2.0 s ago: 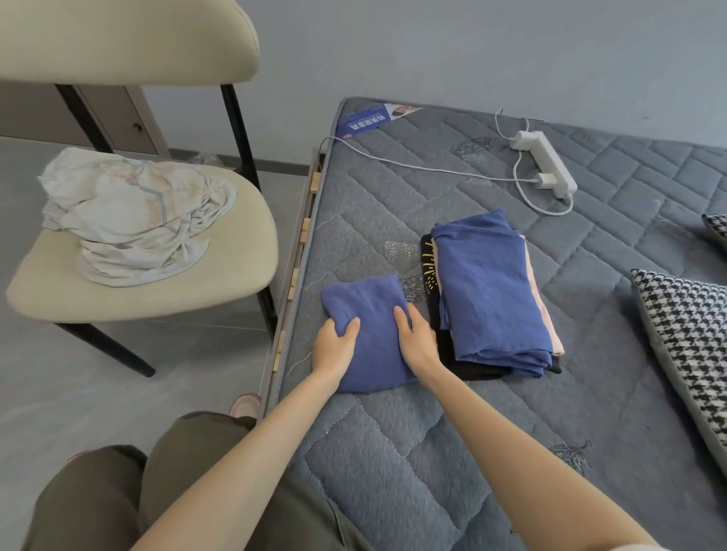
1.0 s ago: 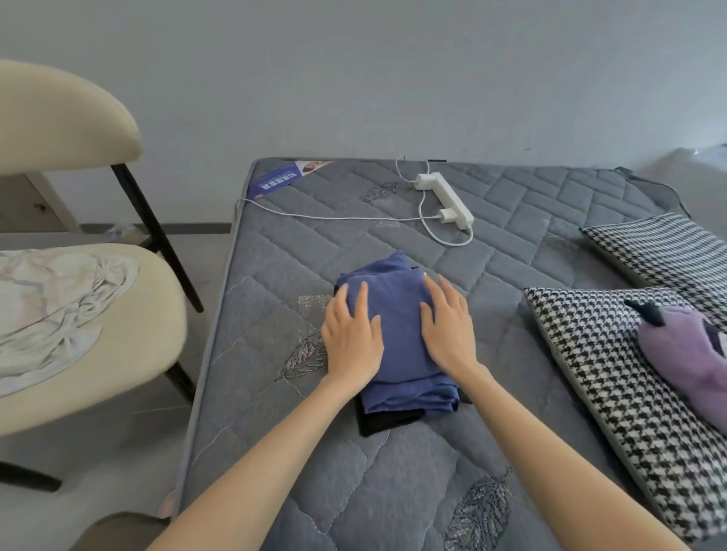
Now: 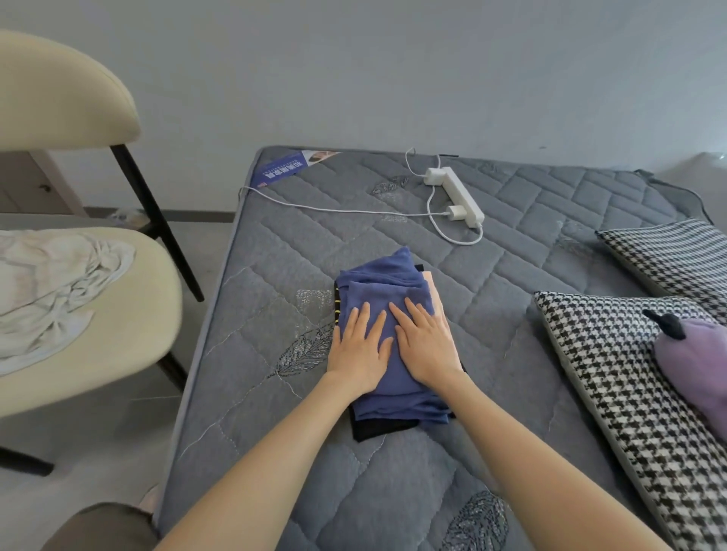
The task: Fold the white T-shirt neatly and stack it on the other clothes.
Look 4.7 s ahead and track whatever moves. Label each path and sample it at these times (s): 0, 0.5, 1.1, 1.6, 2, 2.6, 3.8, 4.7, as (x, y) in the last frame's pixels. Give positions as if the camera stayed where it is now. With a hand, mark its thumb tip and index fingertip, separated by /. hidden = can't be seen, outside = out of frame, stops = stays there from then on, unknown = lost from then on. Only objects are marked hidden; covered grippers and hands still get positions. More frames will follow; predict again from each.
white T-shirt: (51, 290) (51, 290) (51, 290) (51, 290) (51, 290) (27, 297) outside outside
left hand: (388, 336)/(380, 308) (310, 289)/(317, 266) outside outside outside outside unknown
right hand: (399, 325)/(395, 305) (361, 272)/(336, 249) (110, 304)/(72, 283) (35, 357)/(12, 340) (44, 352)/(49, 340) outside outside unknown

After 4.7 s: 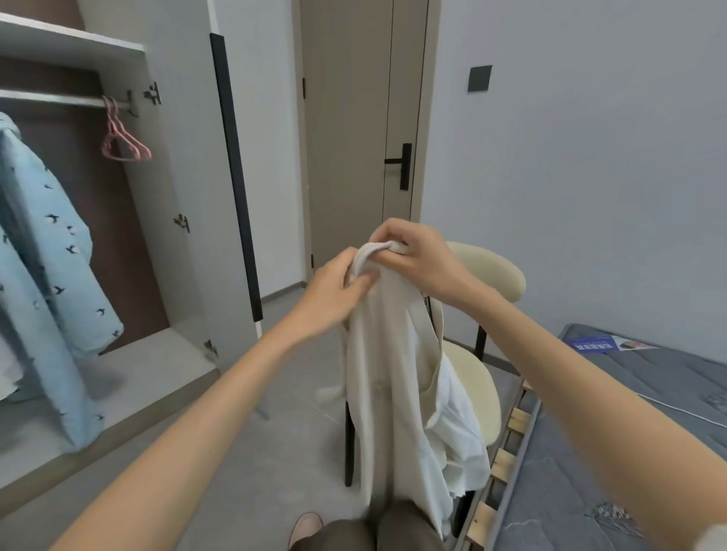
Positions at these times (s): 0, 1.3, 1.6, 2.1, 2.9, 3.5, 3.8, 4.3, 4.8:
white T-shirt: (403, 386) (305, 371) (287, 371) (311, 355) (314, 381) (297, 366) (336, 343) (437, 289) outside
left hand: (376, 272)/(375, 260) (292, 190)/(300, 199) (267, 189)/(276, 197) (176, 206)/(184, 204) (223, 209)/(229, 214) (210, 176)/(218, 178) (211, 172)/(208, 183) (307, 68)/(303, 90) outside
right hand: (370, 251)/(371, 252) (375, 364)/(358, 328) (329, 399)/(341, 383) (409, 234)/(416, 224) (403, 308)/(395, 310) (367, 294)/(374, 285) (398, 183)/(437, 187) (539, 68)/(612, 53) outside

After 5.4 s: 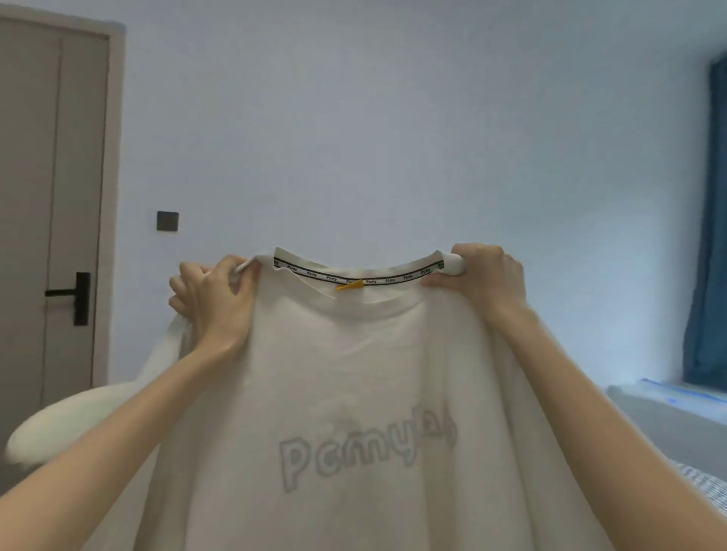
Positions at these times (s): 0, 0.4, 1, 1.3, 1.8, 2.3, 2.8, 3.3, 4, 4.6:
white T-shirt: (358, 443) (362, 539) outside outside outside outside outside outside outside outside
left hand: (258, 258)/(251, 267) (293, 408)/(289, 414) (310, 458)/(307, 447) (371, 521)/(373, 502) (407, 550)/(400, 528) outside/(403, 537) (420, 549)/(411, 527) outside/(431, 538) outside/(432, 547) (403, 533)/(405, 521)
right hand: (420, 276)/(467, 276) (409, 426)/(434, 430) (418, 458)/(420, 448) (397, 528)/(396, 516) outside (525, 543)/(521, 549) outside outside outside (430, 503)/(425, 518)

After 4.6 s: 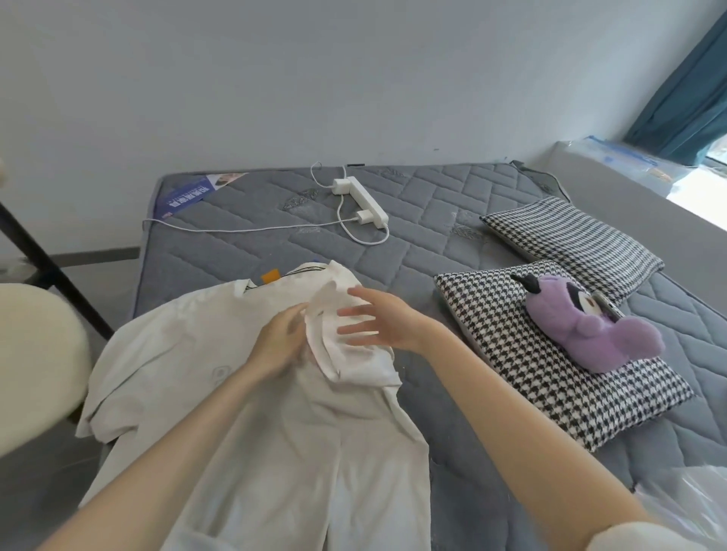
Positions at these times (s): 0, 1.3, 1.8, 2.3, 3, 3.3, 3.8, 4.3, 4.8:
white T-shirt: (273, 409) (268, 426) (267, 428) (269, 419) (263, 385) (263, 388) (266, 399) (255, 413) (257, 407)
left hand: (311, 320)/(316, 304) (340, 365)/(312, 352) (327, 373)/(316, 374) (336, 318)/(314, 323) (314, 291)/(318, 306) (319, 294)/(317, 304) (269, 316)/(271, 310) (110, 398)/(112, 389) (113, 416)/(118, 426)
right hand: (351, 291)/(342, 302) (395, 403)/(395, 401) (400, 413)/(405, 414) (409, 344)/(405, 342) (398, 289)/(392, 292) (387, 296)/(385, 284) (342, 296)/(330, 283) (217, 330)/(204, 320) (180, 375)/(171, 373)

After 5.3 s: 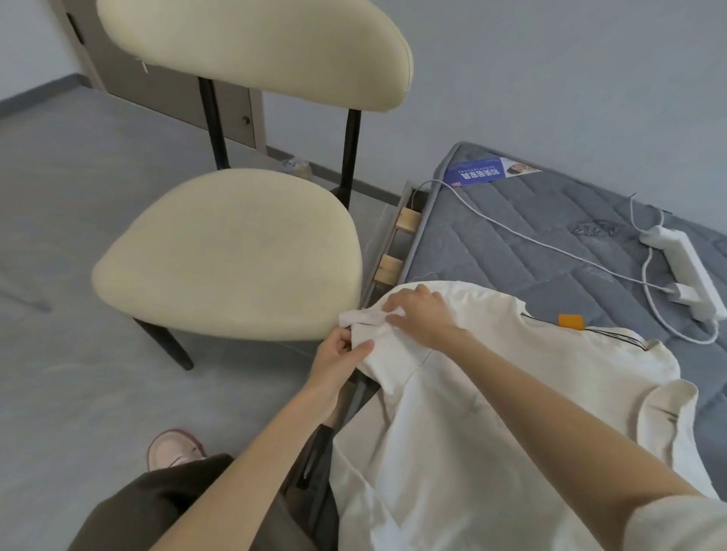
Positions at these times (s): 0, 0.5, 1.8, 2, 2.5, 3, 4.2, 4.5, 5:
white T-shirt: (500, 437) (491, 423) (453, 400) (454, 401) (458, 397) (491, 416) (507, 465) (518, 489) outside
left hand: (369, 346)/(358, 347) (334, 329)/(317, 309) (320, 325)/(314, 334) (321, 325)/(315, 335) (313, 322)/(304, 334) (349, 317)/(340, 323) (407, 412)/(404, 395) (410, 419)/(410, 397) outside
right hand: (388, 311)/(384, 305) (402, 276)/(390, 279) (361, 296)/(337, 266) (358, 290)/(349, 266) (369, 241)/(372, 235) (421, 228)/(419, 226) (516, 375)/(510, 369) (507, 371)/(493, 361) outside/(546, 550)

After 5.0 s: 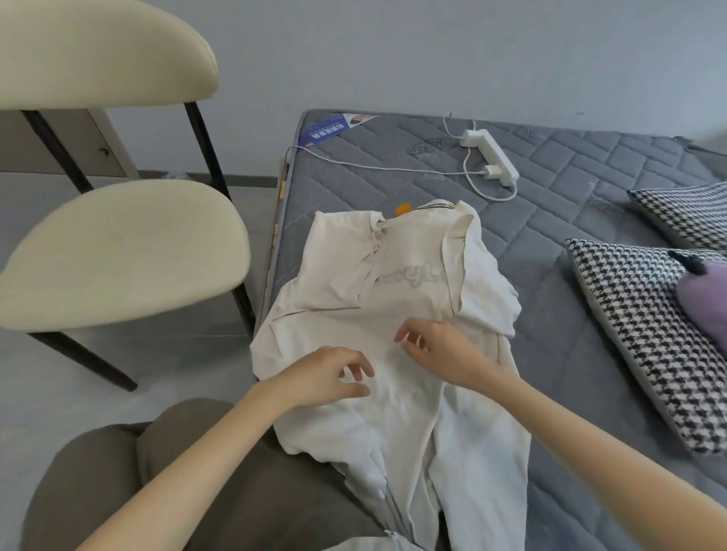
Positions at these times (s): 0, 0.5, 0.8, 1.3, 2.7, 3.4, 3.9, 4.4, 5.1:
white T-shirt: (392, 352) (401, 374) (403, 339) (402, 325) (403, 327) (404, 322) (402, 331) (400, 329) (405, 347)
left hand: (372, 390)/(376, 377) (368, 451)/(366, 444) (323, 340)/(327, 335) (363, 402)/(393, 356) (347, 385)/(379, 332) (337, 359)/(345, 344) (286, 355)/(303, 339) (364, 423)/(379, 370) (307, 316)/(293, 319)
right hand: (405, 341)/(397, 339) (441, 516)/(425, 474) (477, 412)/(482, 401) (462, 461)/(446, 426) (444, 427)/(449, 412) (442, 424)/(452, 410) (486, 448)/(473, 440) (466, 440)/(460, 432) (484, 391)/(513, 388)

